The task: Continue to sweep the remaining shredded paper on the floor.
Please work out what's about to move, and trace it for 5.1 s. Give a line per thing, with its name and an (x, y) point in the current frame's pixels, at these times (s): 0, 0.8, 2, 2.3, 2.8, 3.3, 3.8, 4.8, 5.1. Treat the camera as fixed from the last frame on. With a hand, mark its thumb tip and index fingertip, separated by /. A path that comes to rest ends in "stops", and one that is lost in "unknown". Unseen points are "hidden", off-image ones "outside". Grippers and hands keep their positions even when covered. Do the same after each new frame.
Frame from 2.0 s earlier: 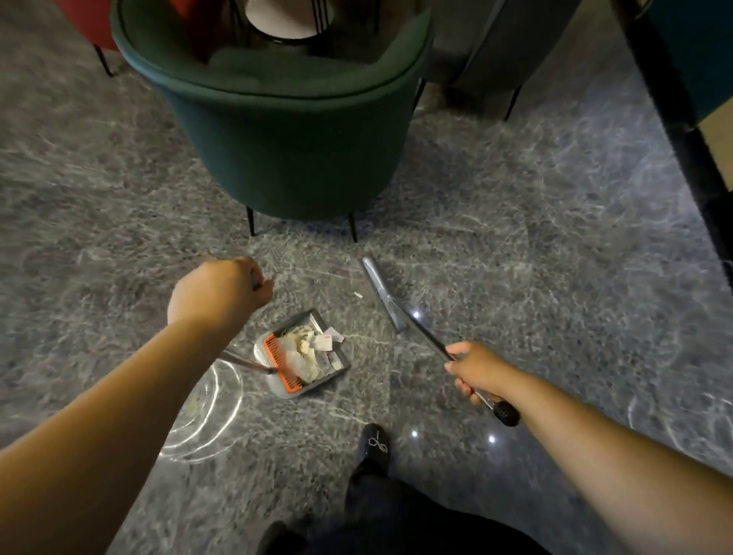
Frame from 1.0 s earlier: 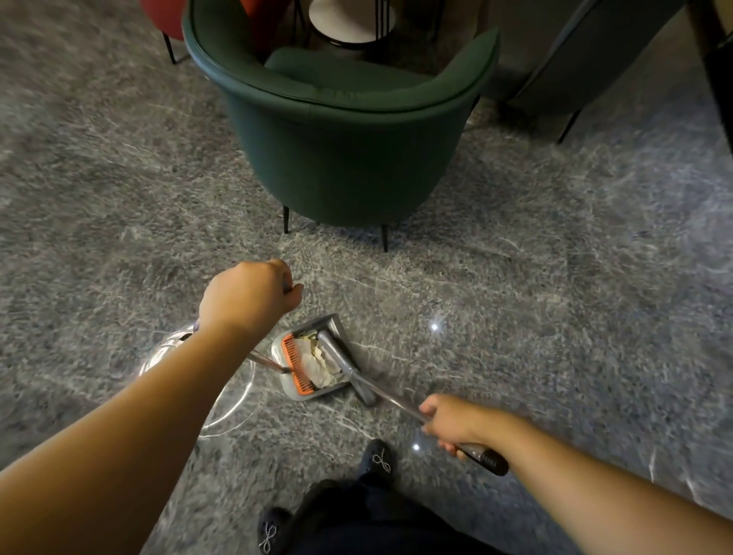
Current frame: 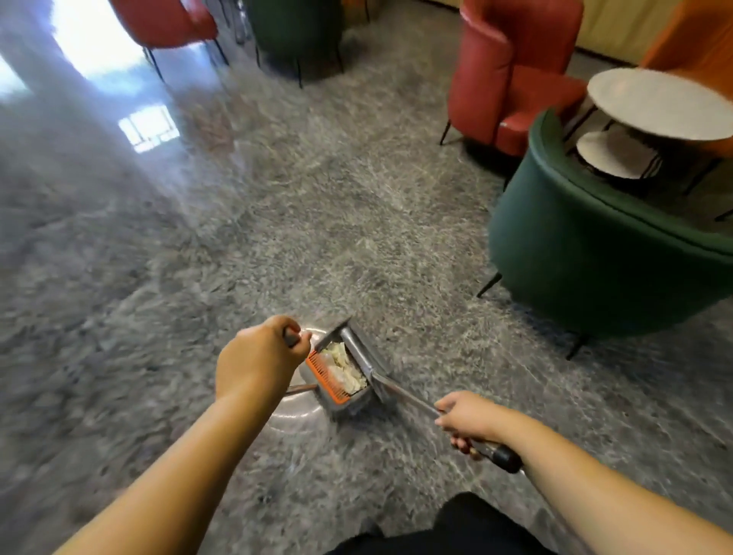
gray dustpan with orange comb: (339, 373) (149, 258) outside outside outside outside outside outside outside
gray broom with metal handle: (386, 383) (212, 259) outside outside outside outside outside outside outside
heap of white paper scraps: (342, 368) (188, 302) outside outside outside outside outside outside outside
left hand: (308, 329)/(296, 331) (77, 244)/(68, 255) outside outside outside outside outside outside outside
right hand: (440, 421)/(436, 410) (252, 247)/(251, 256) (10, 161)/(15, 172) outside outside outside outside outside outside

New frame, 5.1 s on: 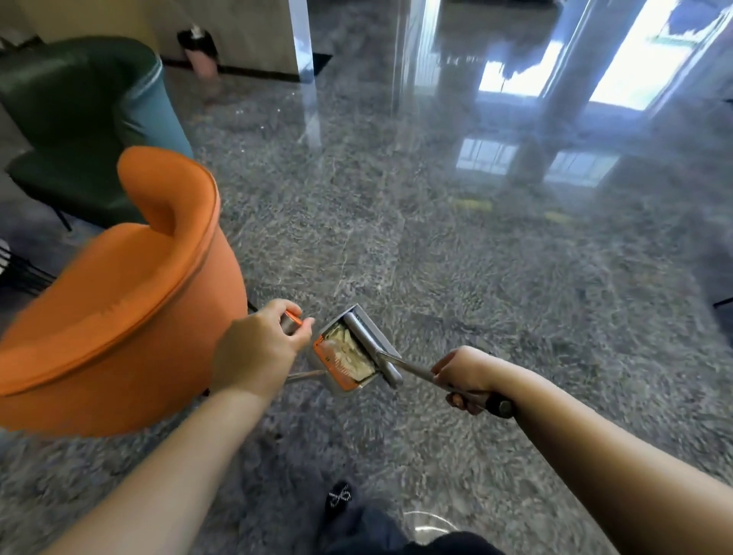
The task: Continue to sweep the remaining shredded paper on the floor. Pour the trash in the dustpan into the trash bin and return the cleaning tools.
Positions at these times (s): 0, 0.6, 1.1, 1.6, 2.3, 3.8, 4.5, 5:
gray dustpan with orange comb: (349, 349) (340, 177) (323, 116) (297, 74) (276, 31) outside outside outside
gray broom with metal handle: (394, 360) (370, 201) (349, 140) (321, 102) (294, 47) (239, 3) outside outside
heap of white paper scraps: (349, 352) (341, 177) (324, 117) (297, 75) (276, 32) outside outside outside
left hand: (311, 321)/(299, 317) (319, 159)/(310, 159) (302, 102)/(295, 104) (280, 63)/(274, 63) (259, 24)/(253, 24) outside outside outside
right hand: (439, 379)/(434, 380) (403, 210)/(394, 212) (375, 139)/(372, 149) (344, 101)/(341, 110) (315, 47)/(313, 52) (254, 2)/(255, 9) outside outside

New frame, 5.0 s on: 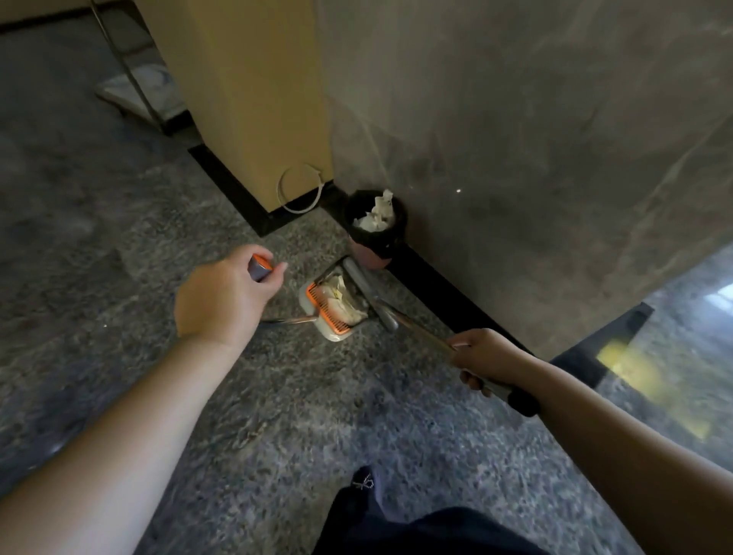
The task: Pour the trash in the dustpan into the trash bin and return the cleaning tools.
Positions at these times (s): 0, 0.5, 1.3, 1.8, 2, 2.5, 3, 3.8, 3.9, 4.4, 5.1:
gray dustpan with orange comb: (338, 300) (364, 153) (391, 82) (427, 78) (446, 79) (461, 80) (464, 83) (478, 78) (478, 79) (477, 79) (467, 73)
gray broom with metal handle: (392, 311) (405, 188) (421, 125) (452, 124) (463, 123) (477, 123) stops
heap of white paper scraps: (340, 299) (367, 152) (397, 84) (432, 80) (453, 83) (469, 85) (473, 87) (488, 83) stops
left hand: (285, 263)/(268, 260) (319, 113)/(301, 108) (365, 46)/(355, 38) (403, 48)/(394, 39) (423, 60)/(414, 51) (450, 52)/(439, 47) (455, 60)/(444, 56) (470, 60)/(461, 57) (471, 58)/(460, 55) (464, 56)/(455, 52) (459, 47)/(451, 42)
right hand: (457, 361)/(446, 359) (452, 218)/(446, 219) (463, 145)/(455, 148) (494, 141)/(485, 144) (508, 140)/(497, 143) (516, 142)/(504, 146) (518, 150)/(506, 151) (512, 153)/(502, 155) (512, 153)/(505, 155) (511, 153)/(514, 149) (509, 152)/(509, 150)

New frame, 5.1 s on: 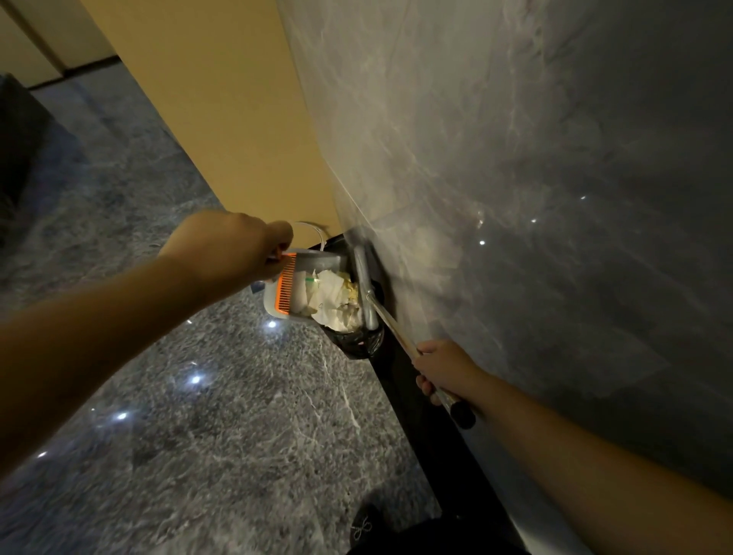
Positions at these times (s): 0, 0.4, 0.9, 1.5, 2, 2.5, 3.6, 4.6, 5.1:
gray dustpan with orange comb: (301, 285) (299, 287) (297, 284) (298, 283) (284, 281) (277, 280) (303, 285) (308, 283) (296, 287)
gray broom with metal handle: (379, 310) (376, 300) (358, 289) (368, 297) (363, 306) (356, 302) (377, 306) (383, 311) (372, 301)
heap of white paper scraps: (332, 300) (331, 299) (332, 301) (325, 296) (317, 302) (309, 301) (336, 306) (344, 309) (346, 315)
left hand: (283, 251)/(278, 238) (275, 244)/(268, 230) (276, 242)/(269, 227) (263, 236)/(252, 222) (243, 233)/(231, 219) (236, 227)/(223, 213) (295, 251)/(286, 235) (296, 236)/(288, 219) (274, 224)/(264, 208)
right hand: (416, 362)/(411, 365) (416, 356)/(414, 357) (398, 343)/(391, 326) (410, 356)/(400, 343) (402, 358)/(393, 354) (387, 348)/(379, 344) (415, 361)/(411, 359) (418, 366)/(411, 363) (408, 359)/(396, 353)

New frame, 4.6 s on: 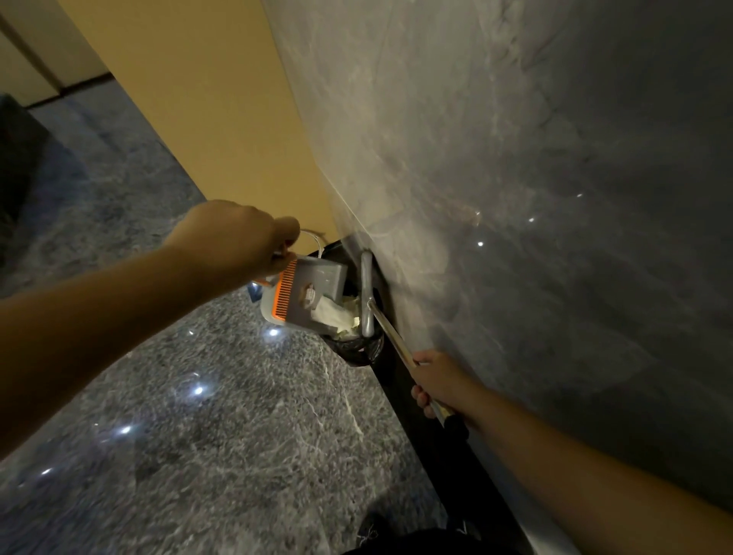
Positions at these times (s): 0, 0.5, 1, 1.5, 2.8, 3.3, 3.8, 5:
gray dustpan with orange comb: (301, 293) (289, 297) (281, 301) (294, 306) (246, 312) (230, 328) (219, 344) (205, 401)
gray broom with metal handle: (379, 317) (367, 308) (355, 298) (331, 312) (326, 300) (333, 305) (323, 310) (268, 339)
left hand: (288, 247)/(280, 230) (266, 236)/(256, 220) (263, 238)/(250, 223) (269, 229)/(254, 212) (185, 248)/(168, 238) (148, 255)/(130, 247) (124, 258)/(105, 254) (112, 282)/(92, 287)
right hand: (416, 371)/(409, 368) (405, 365)/(393, 359) (390, 356)/(380, 344) (369, 370)/(362, 354) (372, 354)/(359, 339) (375, 360)/(368, 343) (360, 361)/(354, 345) (313, 391)/(303, 373)

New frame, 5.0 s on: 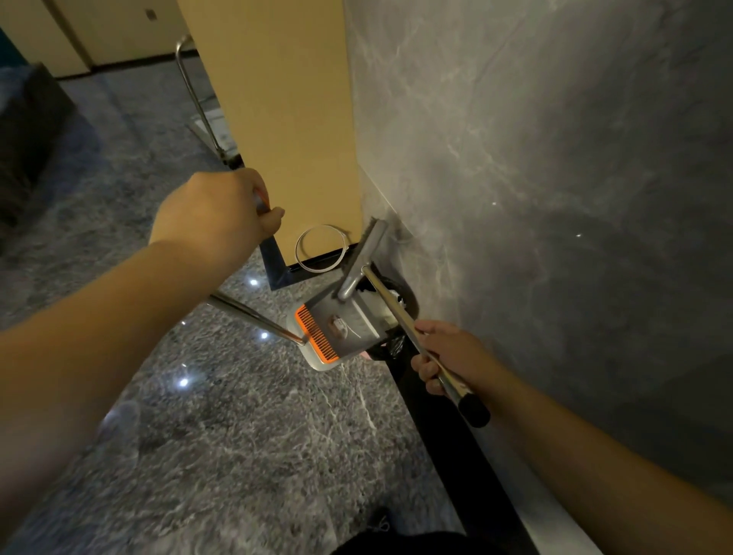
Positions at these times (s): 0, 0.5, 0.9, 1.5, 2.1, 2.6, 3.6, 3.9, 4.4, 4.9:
gray dustpan with orange comb: (337, 326) (293, 476) (228, 550) (235, 553) (360, 524) (420, 484) (460, 392) (466, 387) (468, 383) (470, 381)
gray broom with metal handle: (379, 286) (349, 381) (305, 463) (326, 551) outside (491, 540) (501, 432) stops
left hand: (279, 203)/(259, 206) (203, 337)/(184, 345) (158, 420)/(142, 422) (198, 444)/(182, 440) (339, 419)/(324, 412) (410, 389)/(394, 379) (466, 346)/(462, 336) (486, 350)/(482, 332) (486, 340)/(480, 327) (488, 340)/(485, 323)
right hand: (420, 336)/(407, 320) (403, 440)/(382, 440) (345, 504)/(334, 506) (366, 471)/(341, 472) (480, 507)/(482, 494) (536, 501)/(537, 492) (544, 404)/(549, 404) (553, 399)/(562, 397) (561, 393)/(570, 393) (566, 388)/(578, 390)

